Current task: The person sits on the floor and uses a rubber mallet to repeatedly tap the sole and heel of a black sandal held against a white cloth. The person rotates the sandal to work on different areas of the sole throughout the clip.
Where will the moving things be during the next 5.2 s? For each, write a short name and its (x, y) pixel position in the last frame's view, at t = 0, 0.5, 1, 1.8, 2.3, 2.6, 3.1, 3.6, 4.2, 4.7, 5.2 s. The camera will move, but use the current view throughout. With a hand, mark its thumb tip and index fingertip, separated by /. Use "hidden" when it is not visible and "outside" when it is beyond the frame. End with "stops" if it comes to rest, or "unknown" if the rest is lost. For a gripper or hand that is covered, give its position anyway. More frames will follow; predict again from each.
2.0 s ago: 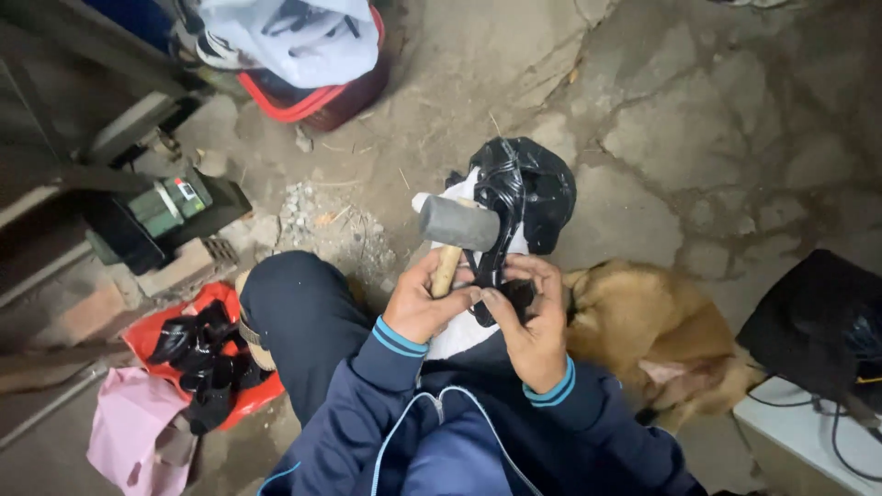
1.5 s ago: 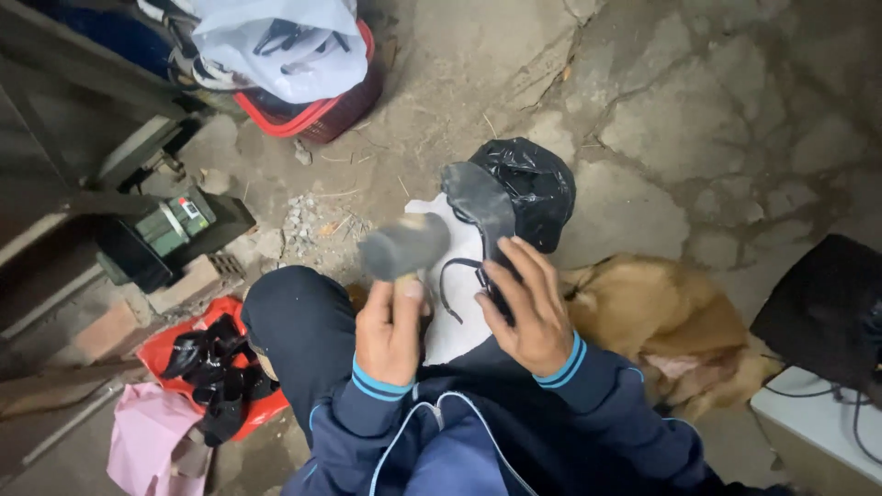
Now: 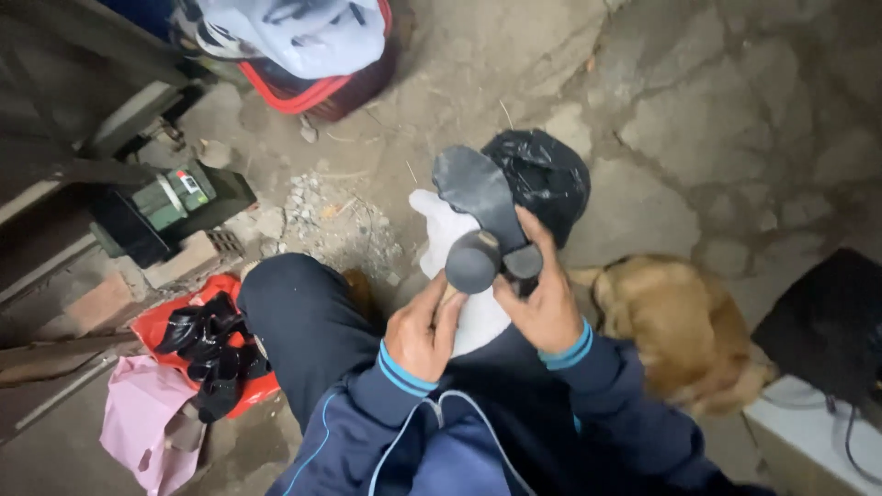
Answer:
rubber mallet with wooden handle: (470, 266) (473, 246) (475, 244) (444, 236) (451, 246) (439, 230) (426, 220) (447, 235) (443, 242) (455, 244) (444, 235)
black heeled sandal with ankle strap: (489, 207) (491, 203) (491, 212) (498, 226) (529, 241) (533, 240) (536, 244) (532, 228) (543, 218) (530, 205) (512, 215)
left hand: (460, 289)/(454, 267) (457, 280)/(453, 249) (458, 279)/(451, 244) (435, 276)/(436, 275) (437, 279)/(436, 277) (429, 265)/(431, 267) (429, 259)/(430, 255) (445, 274)/(435, 253) (437, 282)/(437, 264) (446, 279)/(451, 273) (430, 268)/(430, 287)
right hand: (498, 273)/(524, 201) (497, 266)/(519, 201) (493, 266)/(524, 211) (497, 278)/(528, 226) (539, 287)/(560, 241) (549, 288)/(566, 240) (557, 290)/(566, 239) (556, 256)/(595, 196) (574, 194)/(583, 181) (555, 172)/(584, 156) (524, 152)/(534, 131)

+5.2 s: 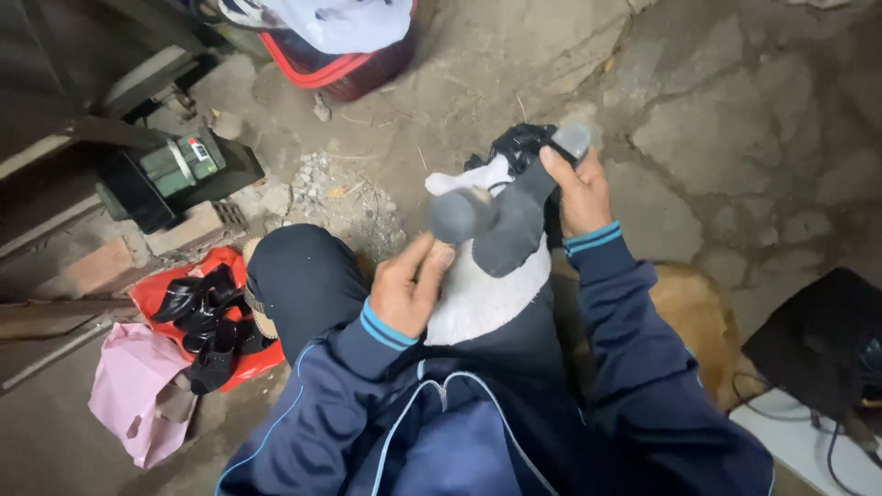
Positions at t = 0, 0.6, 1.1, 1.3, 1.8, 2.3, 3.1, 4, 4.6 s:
rubber mallet with wooden handle: (459, 219) (446, 212) (461, 241) (456, 234) (462, 225) (440, 196) (455, 180) (471, 188) (460, 181)
black heeled sandal with ankle strap: (526, 205) (514, 212) (513, 232) (506, 232) (516, 242) (512, 244) (521, 242) stops
left hand: (444, 251)/(441, 271) (441, 253)/(448, 243) (446, 277)/(447, 282) (446, 272)/(445, 269) (454, 267)/(452, 243) (444, 244)/(451, 242) (456, 229)/(461, 224) (463, 230)/(469, 229) (462, 227)/(469, 219)
right hand: (544, 142)/(555, 122) (518, 153)/(531, 135) (504, 183)/(513, 149) (501, 183)/(517, 152) (514, 191)/(515, 156) (518, 194)/(514, 154) (533, 193)/(523, 156) (549, 174)/(530, 145) (553, 183)/(533, 149)

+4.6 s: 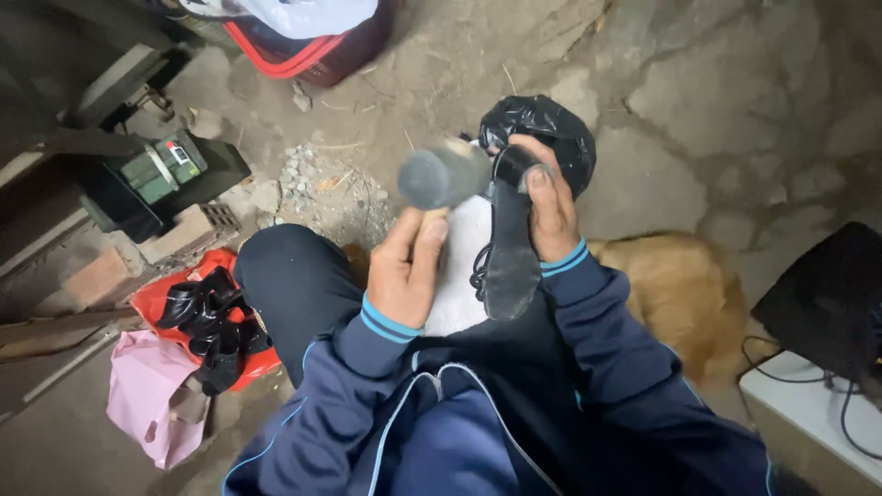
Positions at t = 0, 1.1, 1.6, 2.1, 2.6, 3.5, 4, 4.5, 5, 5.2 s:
rubber mallet with wooden handle: (441, 179) (462, 188) (473, 191) (470, 184) (477, 189) (472, 194) (459, 188) (469, 197) (460, 194) (470, 202)
black heeled sandal with ankle strap: (511, 240) (506, 247) (507, 248) (506, 249) (506, 253) (508, 250) (515, 217) (532, 196) (536, 174) (539, 177)
left hand: (446, 227)/(454, 217) (453, 235)/(445, 203) (461, 233)/(452, 202) (457, 225)/(453, 194) (459, 230)/(447, 198) (468, 243)/(453, 206) (457, 238)/(447, 198) (455, 241)/(443, 203) stops
right hand: (539, 173)/(517, 138) (534, 177)/(523, 142) (539, 178)/(527, 145) (538, 179)/(529, 147) (538, 181)/(530, 146) (548, 181)/(533, 145) (542, 132)/(549, 106) (569, 105)/(574, 88) (601, 86)/(608, 75) (600, 90)/(609, 83)

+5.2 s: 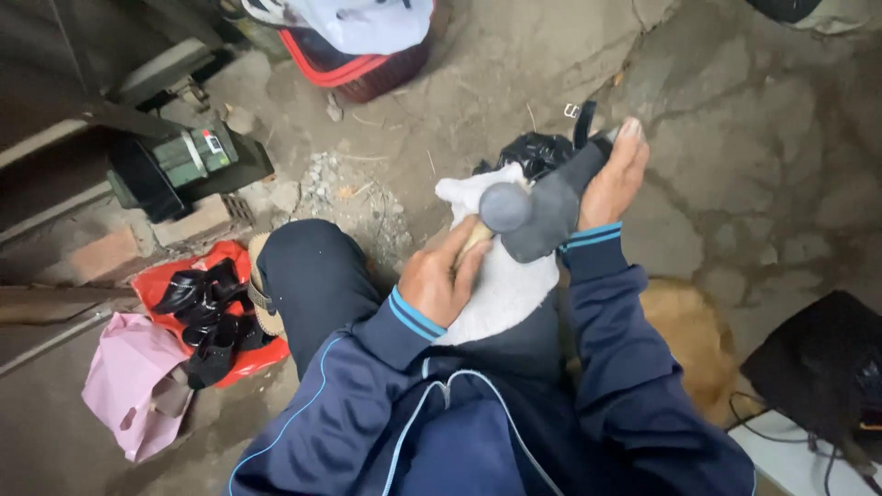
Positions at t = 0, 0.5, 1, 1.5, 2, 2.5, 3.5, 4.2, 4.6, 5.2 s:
rubber mallet with wooden handle: (502, 211) (500, 238) (500, 231) (494, 237) (497, 246) (491, 225) (509, 250) (501, 245) (474, 230) (454, 225)
black heeled sandal with ankle strap: (560, 200) (566, 197) (575, 204) (583, 200) (582, 205) (576, 193) (575, 195) (575, 257) (563, 239) (538, 219)
left hand: (479, 244)/(473, 209) (482, 273)/(472, 236) (484, 260)/(482, 223) (479, 272)/(481, 255) (487, 272)/(482, 248) (482, 260)/(480, 229) (492, 279)/(487, 249) (482, 270)/(478, 247) (459, 261)/(464, 243) (455, 257)/(442, 282)
right hand: (628, 124)/(634, 121) (640, 134)/(634, 124) (664, 140)/(651, 129) (684, 158)/(665, 143) (683, 165)/(668, 155) (673, 126)/(670, 136) (668, 133)/(657, 153) (642, 299)/(633, 323) (618, 293)/(606, 290) (587, 261)/(586, 260)

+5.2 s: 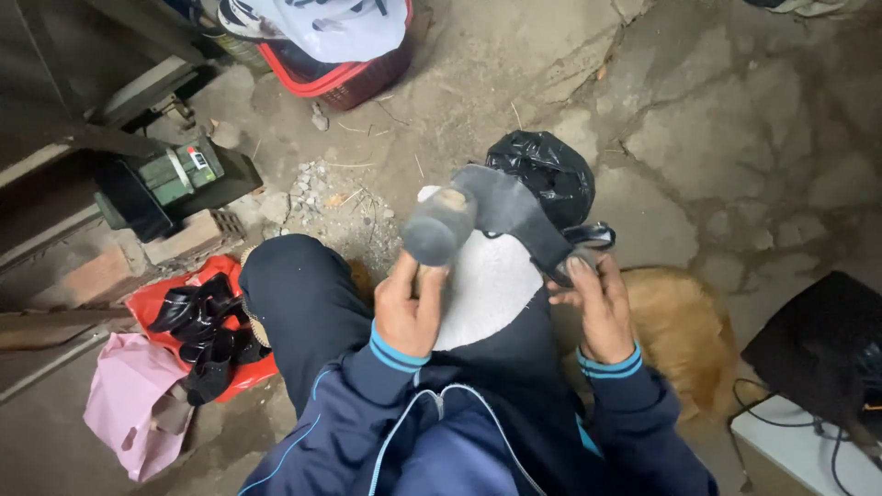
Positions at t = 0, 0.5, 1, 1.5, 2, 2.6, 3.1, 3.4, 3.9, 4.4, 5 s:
rubber mallet with wooden handle: (438, 230) (465, 236) (477, 226) (484, 247) (489, 239) (487, 257) (490, 267) (488, 280) (499, 282) (534, 234) (530, 295)
black heeled sandal with ankle strap: (524, 220) (514, 212) (491, 196) (495, 199) (497, 179) (499, 182) (501, 179) (523, 191) (561, 135) (587, 44) (700, 224)
white cloth: (480, 276) (480, 276) (480, 276) (480, 276) (480, 276) (480, 276) (480, 276) (480, 276) (480, 276) (490, 251) (500, 246)
left hand: (440, 262)/(429, 287) (453, 270)/(455, 255) (463, 262)/(460, 231) (466, 276)/(469, 246) (469, 274)/(472, 240) (469, 284)/(471, 255) (466, 291)/(474, 263) (489, 314)/(476, 280) (482, 310)/(475, 306) (526, 282)/(510, 267) (507, 326)/(501, 311)
right hand: (573, 260)/(574, 259) (556, 246)/(555, 259) (532, 233)/(534, 245) (535, 247)/(531, 262) (555, 222)/(537, 247) (542, 242)/(532, 259) (549, 247)/(533, 251) (579, 236)/(561, 243) (589, 190)/(566, 194) (638, 105)/(602, 105) (733, 293)/(684, 271)

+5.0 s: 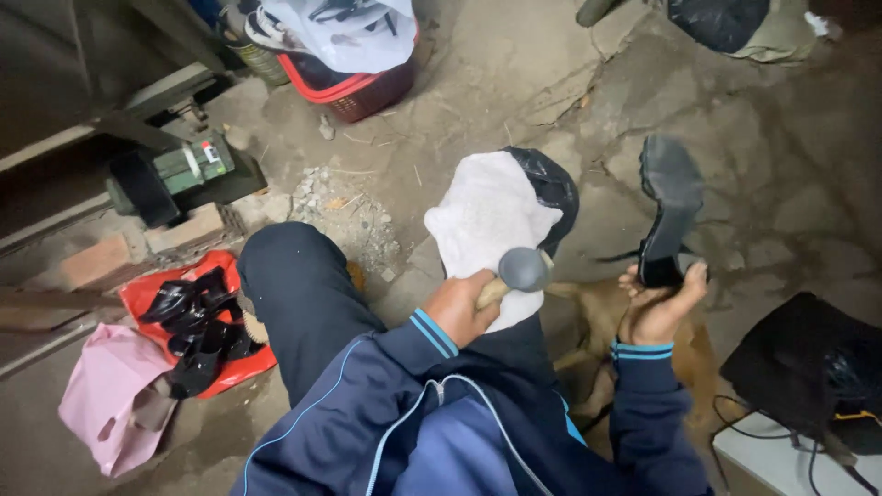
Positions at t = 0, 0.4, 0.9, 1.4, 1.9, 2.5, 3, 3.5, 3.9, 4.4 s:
rubber mallet with wooden handle: (518, 273) (428, 212) (468, 214) (479, 245) (481, 243) (501, 246) (493, 234) (493, 231) (493, 237) (466, 254)
black heeled sandal with ankle strap: (668, 214) (521, 180) (499, 200) (495, 224) (486, 221) (486, 221) (486, 221) (486, 221) (477, 212) (483, 214)
white cloth: (491, 231) (475, 270) stops
left hand: (496, 301)/(491, 289) (426, 249)/(428, 241) (447, 235)/(442, 248) (450, 257)/(447, 255) (474, 260)/(471, 256) (492, 262)/(481, 249) (478, 246)/(480, 221) (484, 248)/(480, 240) (483, 261)/(480, 247) (454, 264)/(467, 248)
right hand: (698, 269)/(656, 256) (560, 225)/(538, 235) (523, 241)/(542, 225) (534, 268)/(542, 258) (533, 318)/(547, 284) (576, 322)/(569, 311) (584, 303)/(573, 296) (583, 297)/(598, 289) (492, 270)/(525, 224) (491, 274)/(520, 231)

